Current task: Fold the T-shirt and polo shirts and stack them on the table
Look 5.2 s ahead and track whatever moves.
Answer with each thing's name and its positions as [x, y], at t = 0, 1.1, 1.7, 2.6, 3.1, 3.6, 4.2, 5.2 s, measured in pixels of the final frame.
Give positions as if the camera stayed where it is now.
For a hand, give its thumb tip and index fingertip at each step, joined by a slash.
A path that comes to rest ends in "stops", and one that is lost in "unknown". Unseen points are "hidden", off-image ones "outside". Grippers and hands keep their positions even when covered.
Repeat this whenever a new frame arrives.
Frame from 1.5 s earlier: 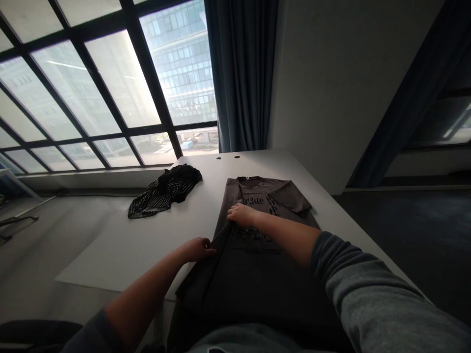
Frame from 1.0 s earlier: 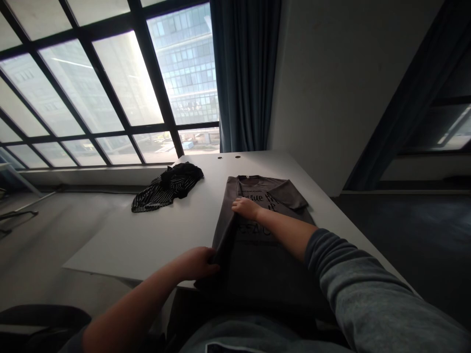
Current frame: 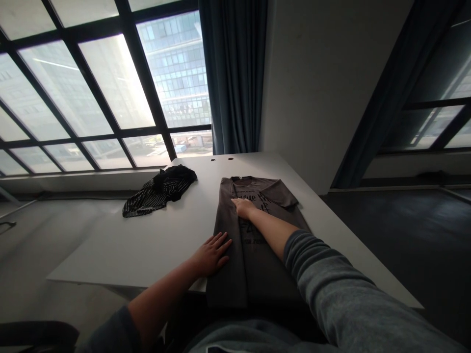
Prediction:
gray-brown printed T-shirt: [255, 225] [256, 224] [256, 224] [255, 223] [258, 230] [258, 230] [252, 220] [251, 204]
left hand: [228, 258]/[232, 241] [215, 277]/[215, 272] [218, 296]/[216, 293] [232, 230]/[230, 228] [229, 195]/[228, 192] [225, 189]/[225, 185] [220, 182]/[221, 177] [236, 196]/[230, 191]
right hand: [236, 208]/[230, 201] [238, 216]/[237, 219] [238, 219]/[237, 221] [242, 204]/[241, 197] [279, 195]/[281, 191] [276, 192]/[280, 187] [270, 182]/[274, 179] [261, 191]/[262, 187]

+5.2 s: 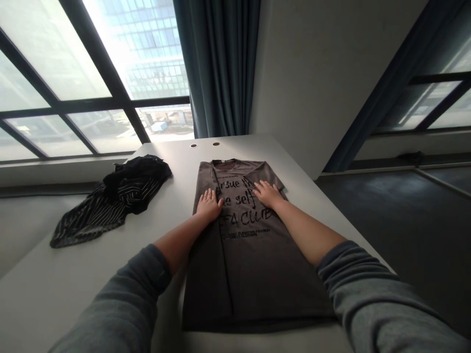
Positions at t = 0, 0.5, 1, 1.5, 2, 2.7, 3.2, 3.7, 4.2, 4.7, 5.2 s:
gray-brown printed T-shirt: [242, 212] [242, 219] [243, 227] [243, 226] [243, 221] [244, 219] [243, 218] [240, 215] stops
left hand: [223, 200]/[215, 192] [216, 296]/[223, 266] [192, 320]/[194, 320] [190, 327]/[187, 331] [206, 274]/[212, 257] [211, 277]/[217, 259] [216, 286]/[222, 270] [221, 296]/[231, 294] [227, 293]/[232, 285] [226, 293]/[230, 290] [224, 272]/[229, 251]
right hand: [254, 191]/[255, 183] [250, 268]/[240, 252] [224, 315]/[222, 314] [225, 325]/[223, 325] [225, 317]/[214, 313] [221, 316]/[225, 321] [234, 289]/[233, 290] [230, 189]/[230, 191] [211, 176]/[211, 173] [218, 173]/[217, 170] [216, 176]/[217, 171]

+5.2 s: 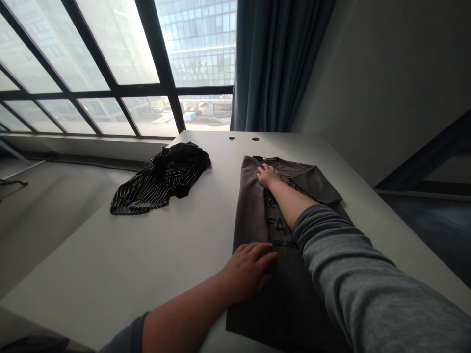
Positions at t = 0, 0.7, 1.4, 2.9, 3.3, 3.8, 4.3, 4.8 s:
left hand: [273, 281]/[278, 258] [278, 300]/[275, 258] [288, 347]/[277, 284] [279, 302]/[274, 259] [263, 262]/[258, 240] [263, 181]/[256, 172] [263, 172]/[257, 165] [273, 169]/[267, 168]
right hand: [256, 173]/[256, 168] [254, 210]/[246, 195] [273, 250]/[257, 235] [242, 182]/[244, 173] [253, 189]/[252, 177] [256, 285]/[247, 247] [259, 284]/[250, 249] [363, 262]/[368, 269]

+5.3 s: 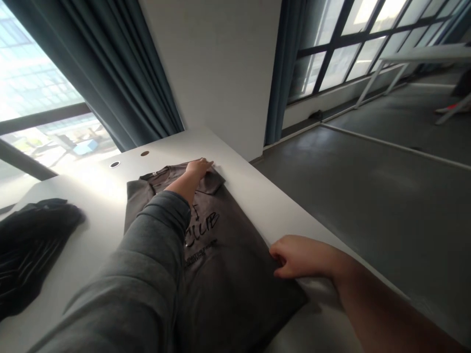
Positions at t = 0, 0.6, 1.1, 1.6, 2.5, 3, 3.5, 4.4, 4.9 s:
gray-brown printed T-shirt: [193, 227] [194, 226] [183, 236] [174, 240] [176, 243] [176, 242] [173, 244] [167, 255] [166, 256]
left hand: [205, 169]/[213, 162] [197, 164]/[200, 162] [178, 164]/[180, 163] [165, 176]/[168, 175] [175, 179]/[165, 176] [170, 183]/[169, 180] [159, 190]/[158, 185] [174, 315]/[180, 306] [188, 342]/[175, 301]
right hand: [280, 276]/[283, 274] [294, 296]/[290, 294] [277, 332]/[270, 336] outside outside/[214, 319] [226, 338]/[234, 343] [218, 351]/[215, 346] [206, 347]/[211, 343] [215, 350]/[195, 301]

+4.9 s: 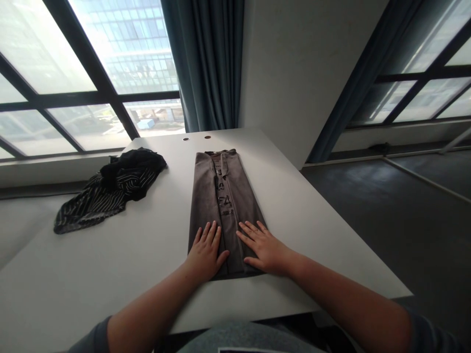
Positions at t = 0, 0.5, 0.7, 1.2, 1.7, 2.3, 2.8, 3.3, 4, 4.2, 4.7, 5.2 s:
left hand: [227, 252]/[223, 228] [228, 255]/[224, 229] [228, 255]/[224, 230] [226, 261]/[226, 235] [214, 227]/[215, 214] [212, 221]/[211, 207] [198, 219]/[197, 206] [200, 219]/[200, 206] [200, 223]/[200, 210] [199, 229]/[199, 215] [194, 243]/[199, 229] [190, 234]/[196, 224]
right hand: [244, 261]/[236, 233] [244, 263]/[236, 234] [244, 264]/[236, 235] [244, 271]/[234, 242] [242, 235]/[235, 218] [239, 223]/[234, 209] [251, 213]/[246, 203] [246, 217]/[243, 204] [246, 221]/[242, 208] [248, 227]/[243, 214] [257, 239]/[248, 227] [259, 231]/[252, 224]

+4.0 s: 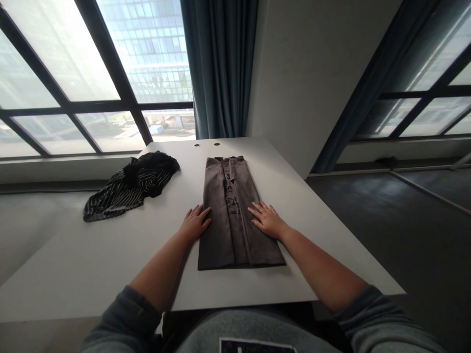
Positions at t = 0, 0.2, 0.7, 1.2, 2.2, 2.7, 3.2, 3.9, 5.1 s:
left hand: [210, 220]/[210, 209] [208, 225]/[209, 213] [205, 237]/[209, 225] [201, 229]/[206, 221] [202, 229]/[206, 222] [205, 247]/[210, 239] [202, 241]/[206, 235] [203, 240]/[198, 243] [203, 239]/[198, 242]
right hand: [252, 221]/[248, 209] [254, 226]/[249, 214] [261, 237]/[254, 226] [264, 230]/[257, 223] [266, 226]/[259, 221] [270, 240]/[262, 235] stops

